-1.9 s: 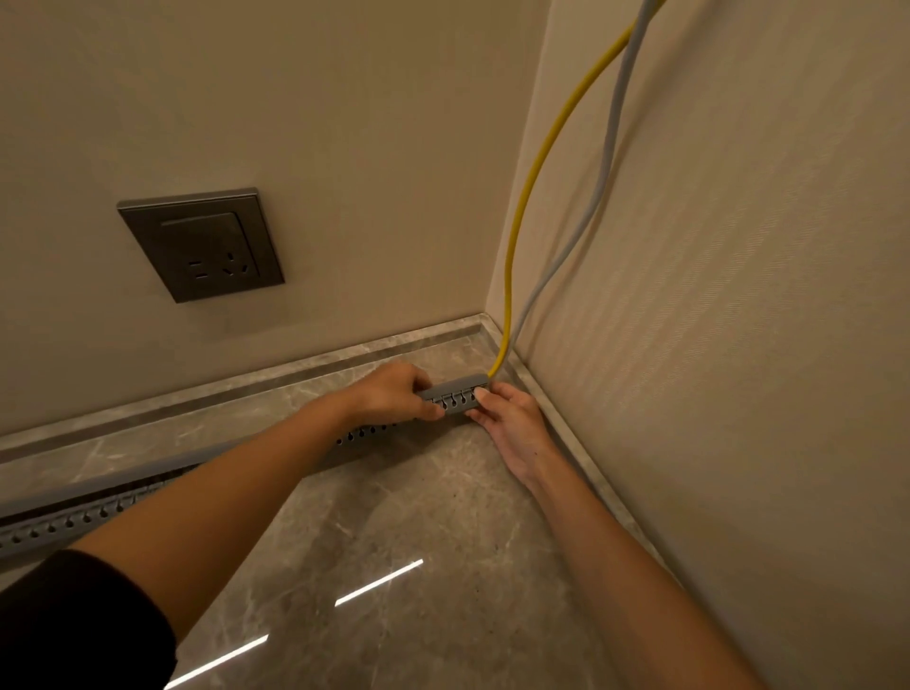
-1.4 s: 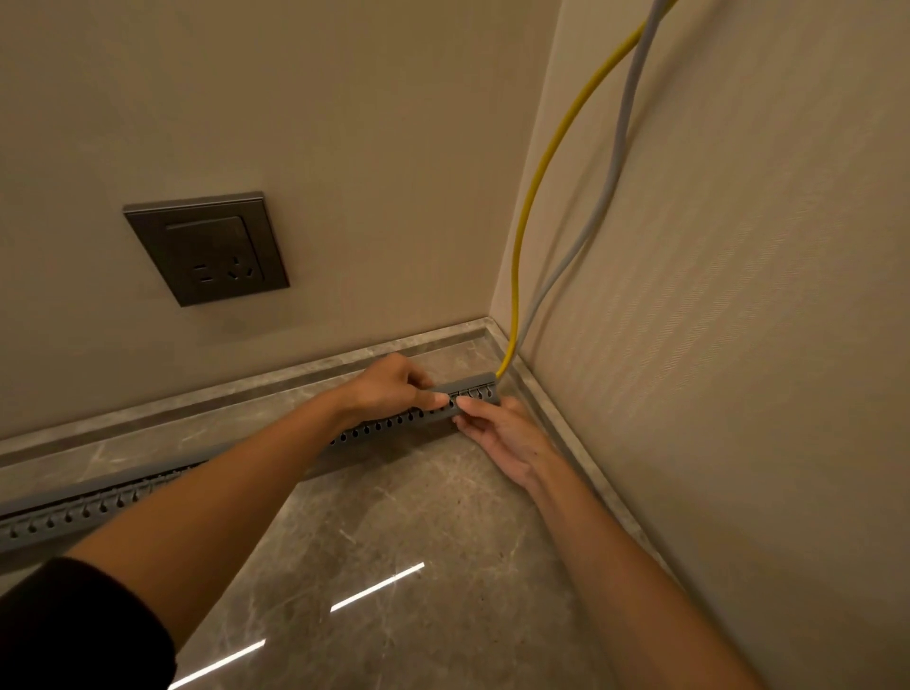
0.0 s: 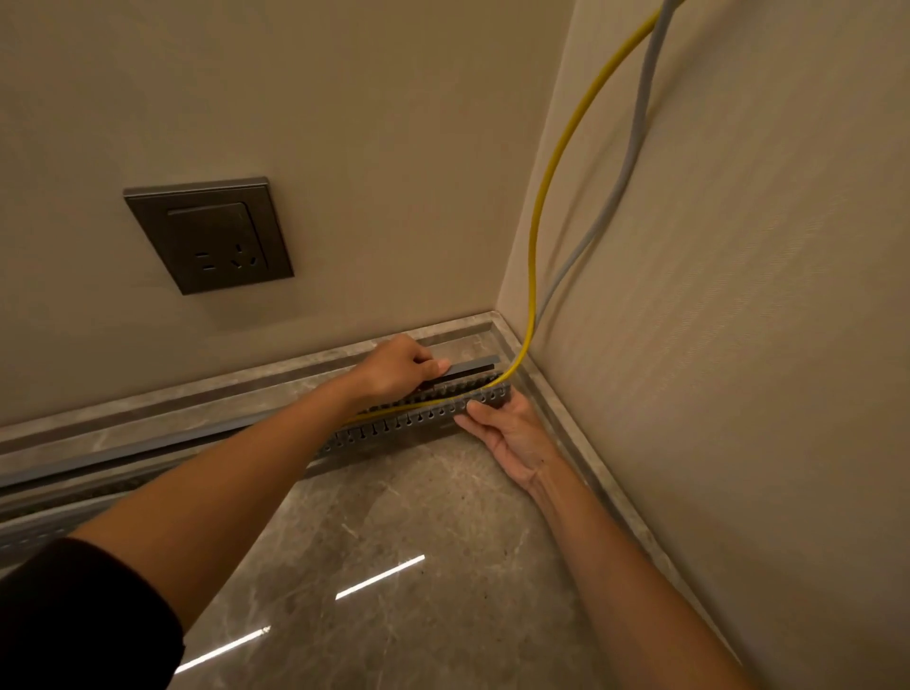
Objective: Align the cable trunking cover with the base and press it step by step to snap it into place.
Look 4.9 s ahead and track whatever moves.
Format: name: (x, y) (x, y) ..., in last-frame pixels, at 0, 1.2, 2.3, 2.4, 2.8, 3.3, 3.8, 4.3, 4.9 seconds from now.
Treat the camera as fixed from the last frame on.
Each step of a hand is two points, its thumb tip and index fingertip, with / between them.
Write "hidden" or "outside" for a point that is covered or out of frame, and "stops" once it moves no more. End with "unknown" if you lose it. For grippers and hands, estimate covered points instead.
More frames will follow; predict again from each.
long grey trunking cover: (220, 428) (228, 432) (118, 452) (189, 427) (213, 423) (125, 478) (126, 477) (208, 469) (245, 426)
grey slotted trunking base: (334, 441) (99, 510) (82, 478) (167, 448) (221, 446) (208, 437) (212, 429) (242, 436) (252, 446)
left hand: (451, 357)/(436, 385) (449, 368)/(434, 385) (439, 397)/(432, 389) (439, 387)/(431, 382) (432, 381)/(423, 385) (435, 374)/(424, 385) (431, 398)/(420, 383) (434, 364)/(429, 381) (424, 374)/(425, 341)
right hand: (458, 407)/(469, 380) (458, 377)/(458, 361) (469, 383)/(464, 358) (467, 377)/(466, 357) (460, 376)/(468, 368) (454, 363)/(463, 367) (457, 366)/(461, 383) (460, 375)/(462, 374) (458, 388)/(459, 381)

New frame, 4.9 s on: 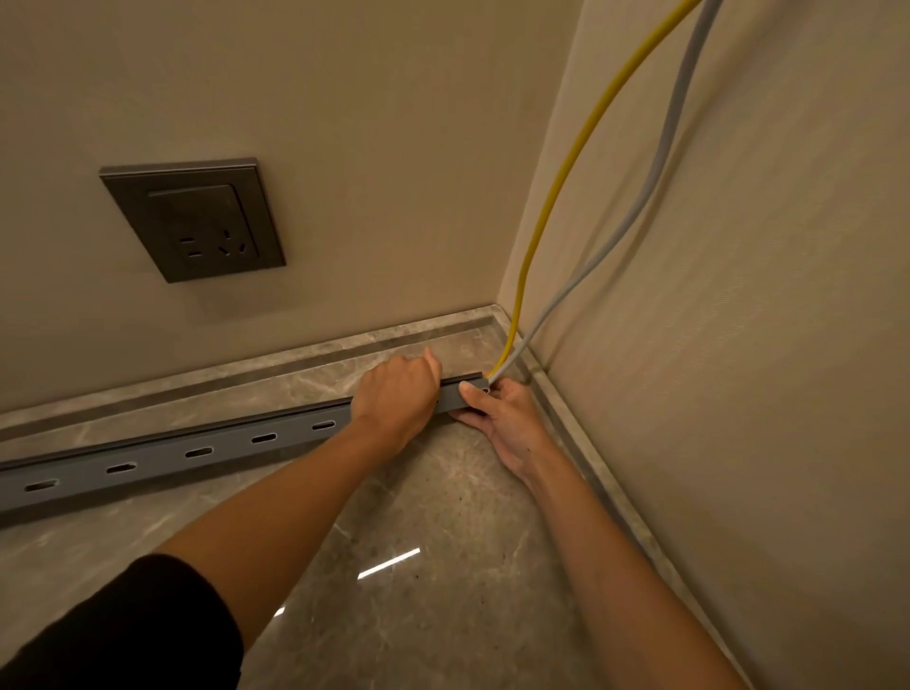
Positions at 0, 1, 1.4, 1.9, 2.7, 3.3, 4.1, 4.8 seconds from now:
long grey trunking cover: (235, 421) (210, 414) (216, 420) (216, 423) (220, 418) (222, 416) (216, 421) (180, 429)
grey slotted trunking base: (242, 442) (195, 457) (209, 455) (201, 460) (213, 446) (207, 444) (201, 443) (164, 446)
left hand: (422, 369)/(424, 335) (435, 351)/(420, 368) (431, 359)/(422, 387) (442, 378)/(430, 390) (434, 362)/(435, 369) (447, 385)/(431, 371) (440, 396)/(435, 386) (437, 396)/(421, 402)
right hand: (457, 384)/(459, 377) (461, 385)/(453, 372) (461, 386)/(457, 373) (460, 386)/(453, 369) (480, 358)/(469, 363) (478, 353)/(472, 358) (463, 379)/(460, 369) (462, 369)/(460, 374)

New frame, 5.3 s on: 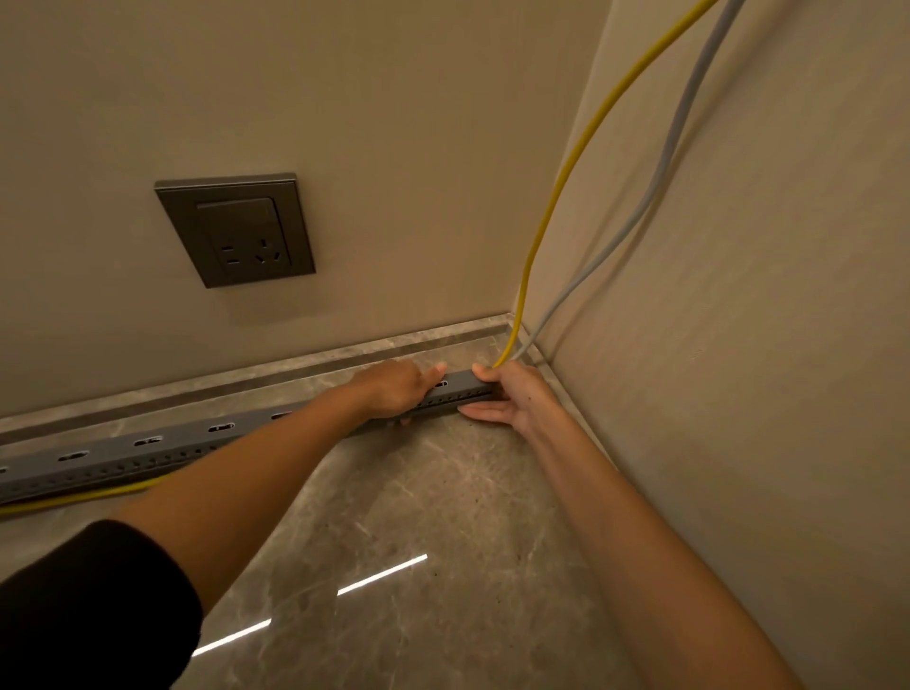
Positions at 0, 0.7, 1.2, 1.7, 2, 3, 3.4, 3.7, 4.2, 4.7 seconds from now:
long grey trunking cover: (164, 474) (228, 456) (188, 478) (234, 428) (259, 427) (240, 438) (243, 439) (218, 448) (224, 425) (229, 428)
grey slotted trunking base: (235, 428) (255, 432) (242, 442) (260, 450) (264, 451) (238, 467) (240, 468) (169, 489) (222, 453) (227, 461)
left hand: (447, 362)/(421, 416) (435, 371)/(435, 381) (445, 370)/(436, 391) (450, 377)/(445, 383) (458, 378)/(454, 382) (463, 414)/(455, 398) (464, 415)/(459, 393) (428, 442)/(420, 418) (409, 404)/(408, 363) (408, 408)/(405, 378)
right hand: (468, 375)/(475, 375) (470, 375)/(476, 382) (474, 383)/(477, 381) (483, 394)/(477, 388) (492, 390)/(486, 384) (510, 377)/(499, 386) (509, 379)/(498, 387) (506, 379)/(496, 389) (472, 381)/(488, 377) (443, 395)/(433, 361)

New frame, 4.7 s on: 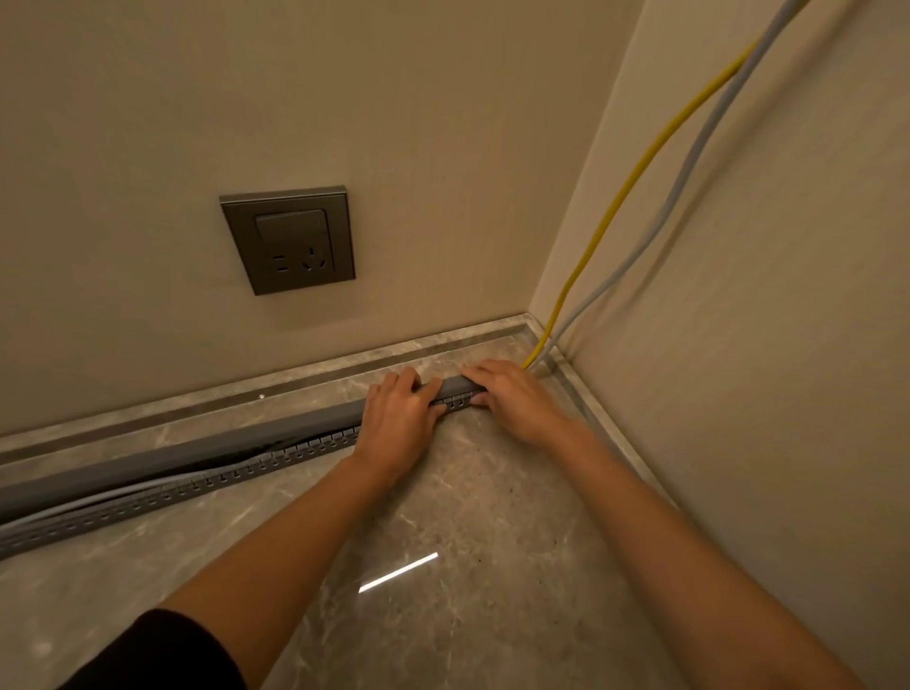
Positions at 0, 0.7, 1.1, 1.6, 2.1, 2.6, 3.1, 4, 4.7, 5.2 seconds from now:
long grey trunking cover: (270, 430) (287, 426) (264, 430) (249, 435) (248, 436) (240, 434) (237, 432) (253, 430) stops
grey slotted trunking base: (270, 461) (287, 453) (265, 460) (249, 465) (249, 464) (234, 466) (201, 474) (254, 457) stops
left hand: (440, 405)/(435, 378) (429, 414)/(436, 397) (416, 424)/(421, 394) (388, 409)/(394, 373) (382, 427)/(384, 405) (400, 408)/(386, 385) (399, 392)/(389, 390) (375, 432)/(381, 404) (383, 417)/(380, 394) (388, 413)/(382, 392)
right hand: (471, 392)/(458, 361) (476, 397)/(472, 387) (477, 400)/(470, 388) (437, 407)/(418, 374) (430, 406)/(424, 390) (423, 405)/(416, 381) (420, 404)/(416, 381) (427, 406)/(425, 400) (432, 410)/(422, 379) (440, 404)/(424, 383)

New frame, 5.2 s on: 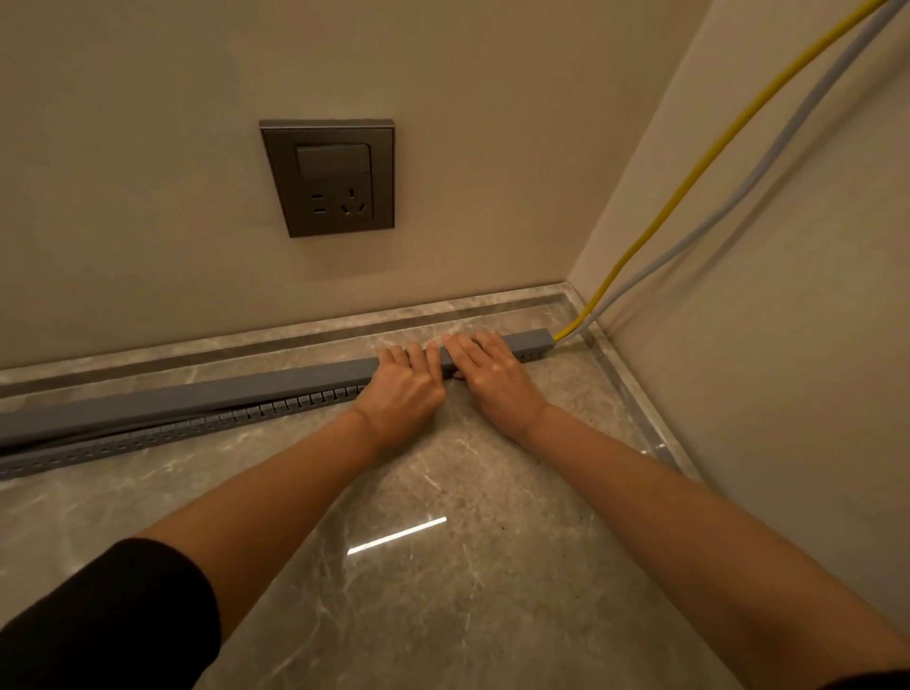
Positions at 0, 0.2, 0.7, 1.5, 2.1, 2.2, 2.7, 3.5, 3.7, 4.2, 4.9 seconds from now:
long grey trunking cover: (284, 381) (275, 381) (281, 384) (230, 386) (231, 387) (231, 387) (222, 387) (162, 400) (131, 406) (139, 403) (150, 396)
grey slotted trunking base: (284, 405) (275, 408) (282, 407) (214, 422) (232, 412) (232, 410) (223, 412) (151, 428) (102, 437) (120, 432) (133, 425)
left hand: (417, 373)/(411, 352) (404, 373)/(401, 354) (405, 369)/(389, 359) (370, 383)/(361, 356) (341, 394)/(332, 386) (345, 372)/(331, 373) (334, 391)/(342, 366) (310, 389)/(304, 353) (277, 399)/(249, 367) (273, 390)/(245, 365) (283, 378)/(259, 349)
right hand: (470, 369)/(454, 347) (468, 372)/(457, 351) (465, 370)/(455, 351) (418, 375)/(406, 332) (415, 388)/(403, 361) (413, 399)/(398, 364) (418, 389)/(407, 361) (345, 372)/(340, 349) (346, 372)/(346, 352) (343, 376)/(348, 355) (356, 361)/(357, 339)

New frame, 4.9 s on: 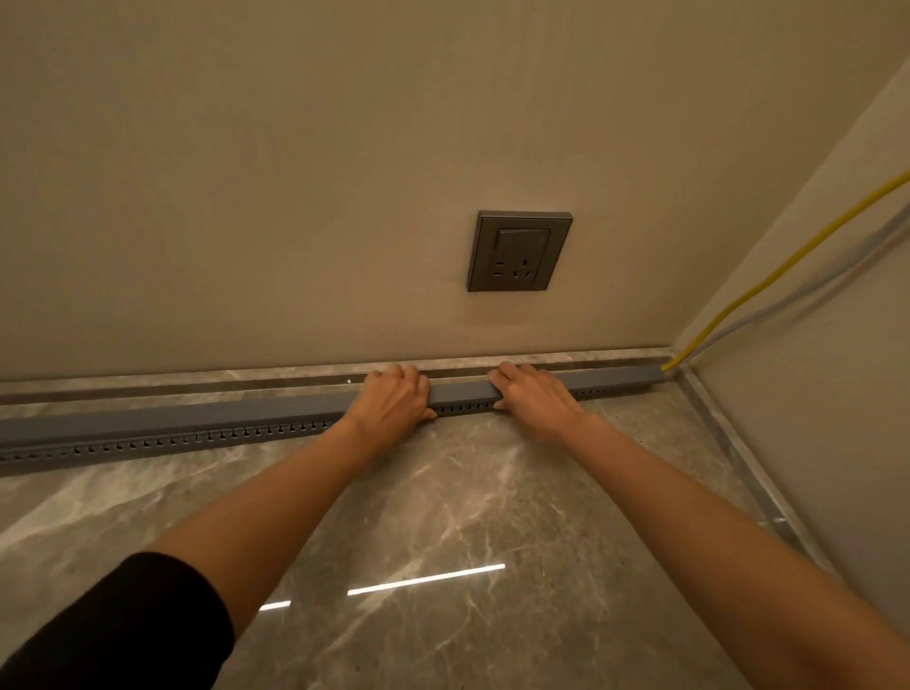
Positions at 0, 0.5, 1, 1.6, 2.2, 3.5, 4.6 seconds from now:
long grey trunking cover: (334, 404) (374, 393) (283, 402) (198, 411) (205, 391) (120, 397) (76, 399)
grey slotted trunking base: (320, 425) (386, 414) (344, 419) (248, 429) (207, 411) (143, 419) (96, 423)
left hand: (436, 402)/(415, 376) (379, 412)/(357, 382) (333, 418)/(317, 384) (233, 432)/(227, 396) (178, 406)/(171, 380) outside outside
right hand: (493, 396)/(491, 377) (504, 391)/(502, 376) (378, 398)/(371, 386) (308, 406)/(308, 401) (312, 389)/(312, 374) (9, 408)/(25, 392) outside

